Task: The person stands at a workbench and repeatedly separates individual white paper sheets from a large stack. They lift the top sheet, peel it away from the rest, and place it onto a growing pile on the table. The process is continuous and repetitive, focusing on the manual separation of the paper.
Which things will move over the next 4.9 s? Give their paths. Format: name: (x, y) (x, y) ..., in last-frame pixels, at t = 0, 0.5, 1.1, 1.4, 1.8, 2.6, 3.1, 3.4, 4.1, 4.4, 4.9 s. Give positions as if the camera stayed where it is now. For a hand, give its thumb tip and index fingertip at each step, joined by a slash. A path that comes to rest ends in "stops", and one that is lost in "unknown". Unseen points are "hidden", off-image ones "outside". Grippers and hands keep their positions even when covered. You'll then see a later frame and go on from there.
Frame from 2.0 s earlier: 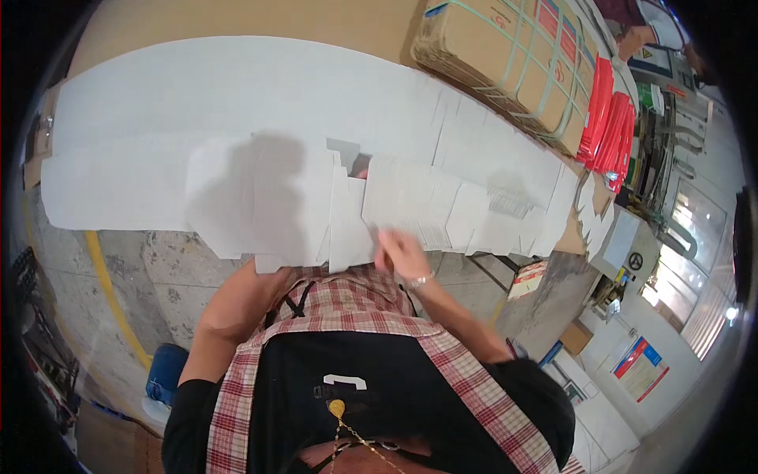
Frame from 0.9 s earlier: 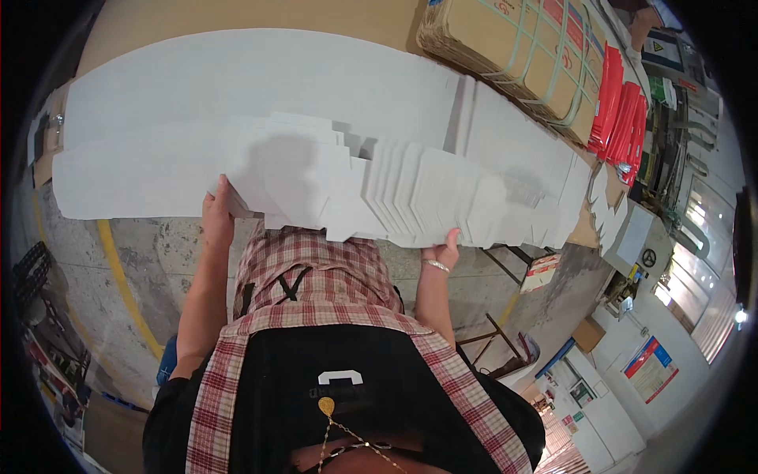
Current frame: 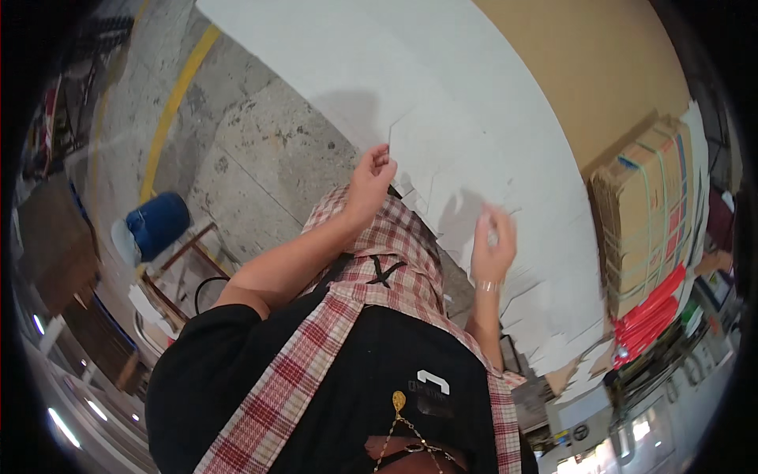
fanned stack of white die-cut sheets: (444, 172) (448, 157) (446, 154) (449, 160) (439, 149) (432, 144) (431, 145) (423, 139) (418, 142) (417, 129) (400, 118)
left hand: (394, 161)/(388, 146) (404, 170)/(392, 154) (409, 152)/(404, 116) (405, 151)/(410, 121) (404, 149)/(401, 114) (404, 149)/(389, 106) (403, 146)/(383, 101) (370, 131)/(347, 116) (321, 90)/(332, 86) (281, 51)/(282, 58) (265, 22)/(262, 38)
right hand: (484, 219)/(488, 208) (476, 129)/(487, 119) (478, 135)/(487, 133) (478, 140)/(488, 143) (468, 128)/(482, 125) (465, 122)/(478, 123) (462, 114)/(473, 115) (449, 76)/(455, 65) (399, 45)/(405, 33) (377, 6)/outside outside

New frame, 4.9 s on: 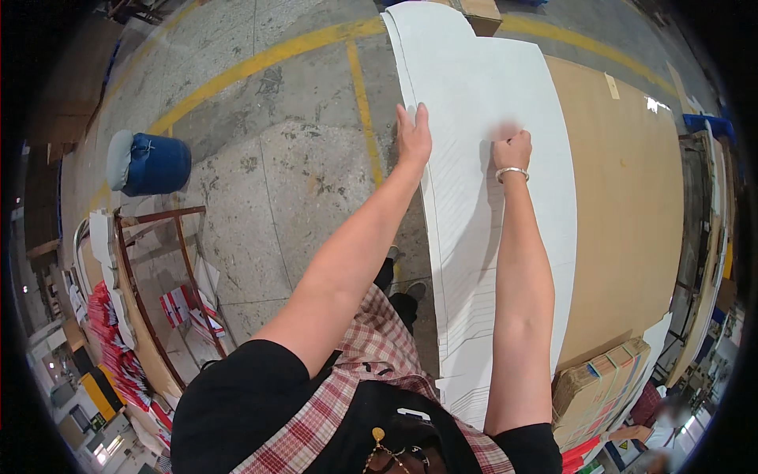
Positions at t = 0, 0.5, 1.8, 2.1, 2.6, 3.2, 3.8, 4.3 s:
fanned stack of white die-cut sheets: (465, 278) (478, 302) (467, 362) (470, 367) (470, 365) (447, 387) (451, 378) (451, 374)
left hand: (423, 107)/(397, 109) (410, 253)/(420, 260) (424, 351)/(414, 337) (480, 331)/(487, 318) (482, 326)/(487, 316) (467, 384)/(467, 392) (466, 332)/(469, 332) (461, 326)/(466, 320)
right hand: (497, 128)/(508, 123) (546, 253)/(551, 244) (512, 333)/(522, 326) (499, 343)/(506, 339) (500, 348)/(504, 345) (444, 441)/(432, 438) (444, 451)/(443, 441) (441, 443)/(437, 437)

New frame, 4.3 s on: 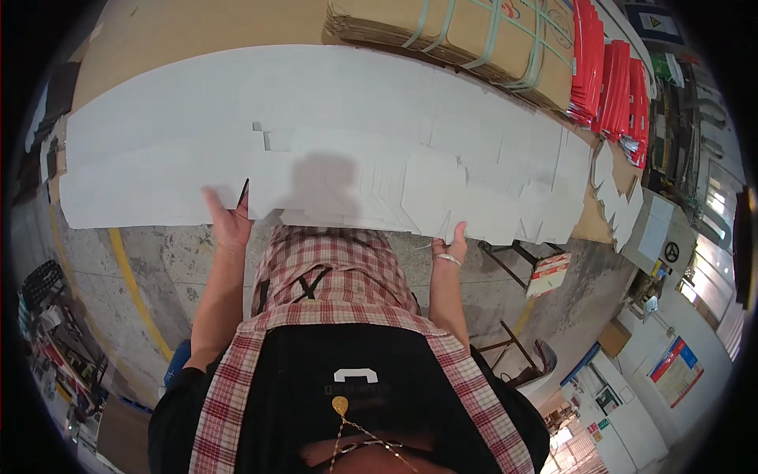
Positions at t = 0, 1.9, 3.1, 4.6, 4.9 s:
fanned stack of white die-cut sheets: (326, 184) (307, 156) stops
small bundle of white die-cut blanks: (617, 199) (617, 199) (661, 192) (619, 40) (619, 40)
left hand: (207, 188)/(226, 171) (574, 112)/(556, 105) (690, 139)/(683, 107) (638, 463)/(661, 453) outside
right hand: (462, 220)/(458, 218) (601, 264)/(590, 267) (653, 258)/(646, 251) (594, 131)/(596, 114) (410, 123)/(393, 101)

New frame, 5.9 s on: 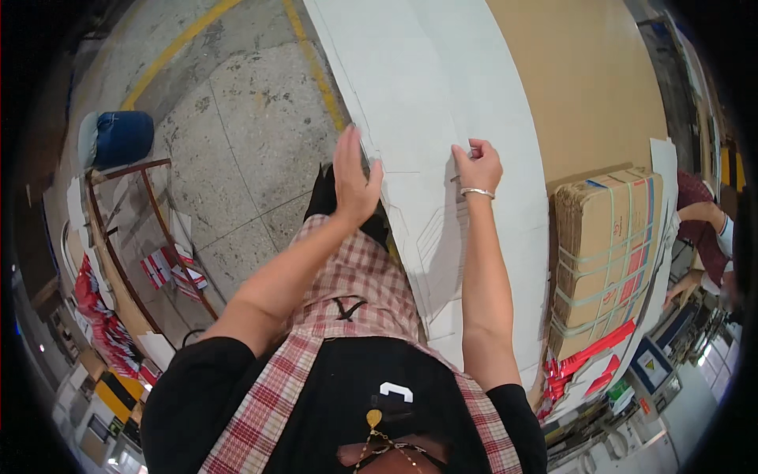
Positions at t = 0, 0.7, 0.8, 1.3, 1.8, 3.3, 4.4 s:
fanned stack of white die-cut sheets: (415, 160) (416, 185) (418, 187) (409, 203) (420, 203) stops
long row of overlapping white sheets: (503, 136) (503, 136) (503, 136) (503, 136) (476, 154) (483, 191) (459, 164)
left hand: (381, 160)/(357, 134) (398, 160)/(404, 125) (395, 160)/(401, 126) (370, 107)/(383, 80) (488, 234)/(516, 228) (475, 214)/(503, 213) (496, 250)/(522, 246)
right hand: (453, 145)/(469, 142) (464, 168)/(480, 163) (475, 189)/(493, 182) (530, 281)/(544, 271) (534, 255)/(547, 250) (529, 305)/(544, 299) (529, 288)/(537, 295)

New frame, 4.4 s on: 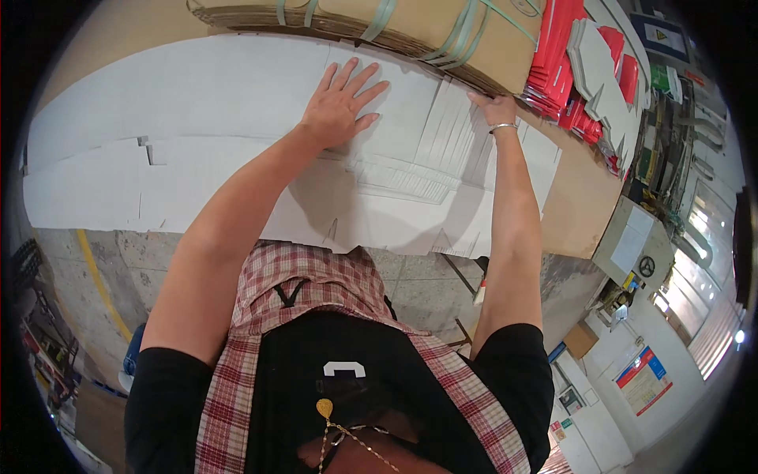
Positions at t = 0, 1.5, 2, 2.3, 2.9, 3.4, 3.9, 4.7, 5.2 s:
fanned stack of white die-cut sheets: (255, 190) (167, 173) (158, 175) (157, 172) (139, 178) (133, 182) (175, 169) (170, 175) (172, 176)
long row of overlapping white sheets: (290, 89) (168, 79) stops
left hand: (376, 114)/(390, 83) (173, 211)/(176, 212) (137, 190)/(116, 181) (137, 190)/(117, 181) (113, 200)/(113, 209) (101, 206)/(105, 212) (147, 223)/(167, 205) (152, 211)/(170, 189) (132, 184)/(138, 190)
right hand: (469, 98)/(488, 95) (159, 123)/(164, 105) (162, 118)/(173, 111) (157, 122)/(170, 113) (121, 126)/(125, 110) (93, 131)/(98, 114) (140, 93)/(148, 80) (154, 134)/(155, 112) (159, 126)/(168, 115)

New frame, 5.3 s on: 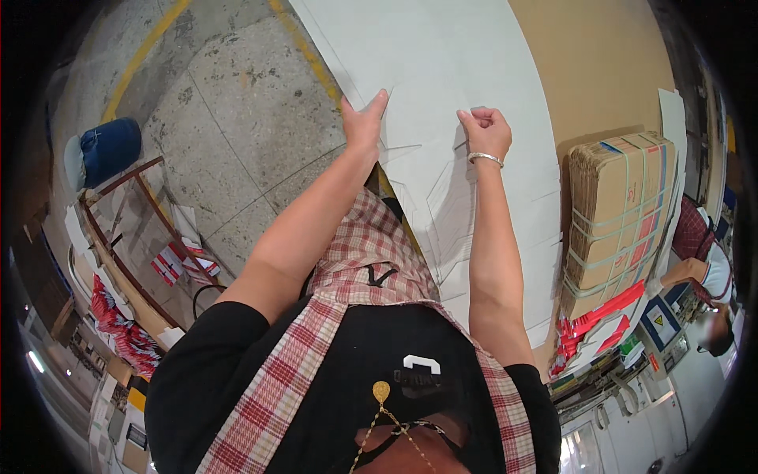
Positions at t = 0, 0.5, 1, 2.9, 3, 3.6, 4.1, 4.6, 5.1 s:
fanned stack of white die-cut sheets: (420, 148) (427, 171) (443, 193) (458, 253) (457, 250) (444, 211) (438, 206) (401, 169) (398, 174)
long row of overlapping white sheets: (518, 118) (518, 118) (518, 118) (518, 118) (518, 118) (518, 118) (518, 118) (487, 147) (480, 147)
left hand: (385, 93)/(358, 89) (435, 173)/(449, 153) (442, 188)/(454, 181) (446, 241)/(449, 232) (443, 236)/(447, 227) (405, 148)/(408, 152) (374, 142)/(381, 144) (408, 233)/(417, 242) (404, 225)/(414, 228)
right hand: (462, 112)/(474, 117) (481, 167)/(492, 160) (507, 187)/(510, 183) (464, 337)/(464, 323) (462, 337)/(463, 323) (458, 291)/(455, 280) (480, 291)/(486, 286) (513, 187)/(525, 188) (511, 182)/(522, 183)

